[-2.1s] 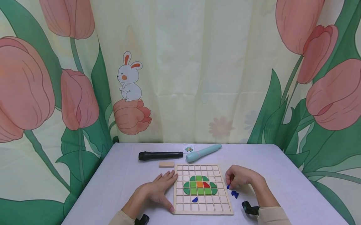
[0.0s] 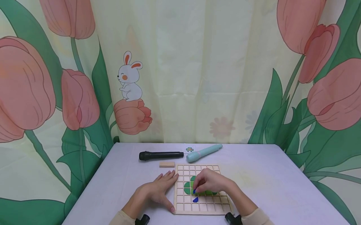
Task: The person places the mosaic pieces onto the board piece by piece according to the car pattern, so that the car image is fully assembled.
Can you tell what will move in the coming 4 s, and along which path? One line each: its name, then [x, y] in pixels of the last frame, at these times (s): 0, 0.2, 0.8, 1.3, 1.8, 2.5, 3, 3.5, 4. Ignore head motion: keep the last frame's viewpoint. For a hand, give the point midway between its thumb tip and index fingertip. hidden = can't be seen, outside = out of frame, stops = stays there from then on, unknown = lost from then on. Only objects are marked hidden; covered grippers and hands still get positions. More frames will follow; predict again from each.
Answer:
blue semicircle mosaic piece: [195, 191] [193, 196] stops
right hand: [196, 193] [195, 196] [194, 198] [195, 199] [195, 199] [206, 179] [217, 173] [224, 173] [235, 188]

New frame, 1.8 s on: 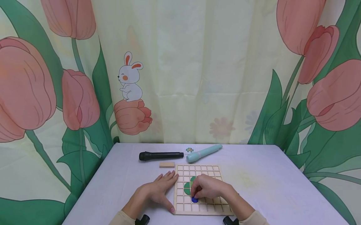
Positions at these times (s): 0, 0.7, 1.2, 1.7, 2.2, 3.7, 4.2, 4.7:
blue semicircle mosaic piece: [234, 194] [234, 194] [234, 194] [234, 194] [234, 194] [231, 188] [227, 181] [217, 180]
right hand: [195, 199] [206, 179] [217, 173] [224, 174] [235, 188] [233, 189] [230, 183] [219, 181]

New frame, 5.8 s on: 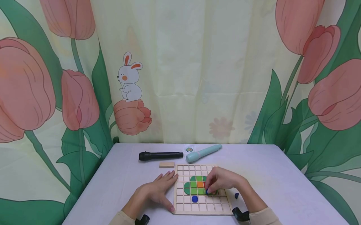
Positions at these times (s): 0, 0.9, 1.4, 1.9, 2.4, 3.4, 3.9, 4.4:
blue semicircle mosaic piece: [207, 192] [208, 199] stops
right hand: [209, 192] [208, 199] [208, 199] [208, 198] [218, 183] [235, 188] [237, 194] [237, 194]

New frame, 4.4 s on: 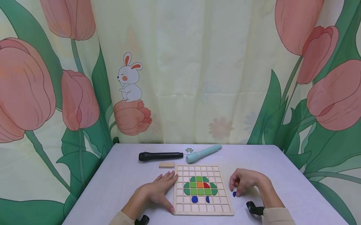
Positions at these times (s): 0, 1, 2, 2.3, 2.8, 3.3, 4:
blue semicircle mosaic piece: [235, 194] [229, 185] [221, 177] [217, 179] [213, 190] [211, 198] [211, 199]
right hand: [236, 194] [233, 187] [221, 179] [219, 180] [215, 188] [212, 196] [211, 198]

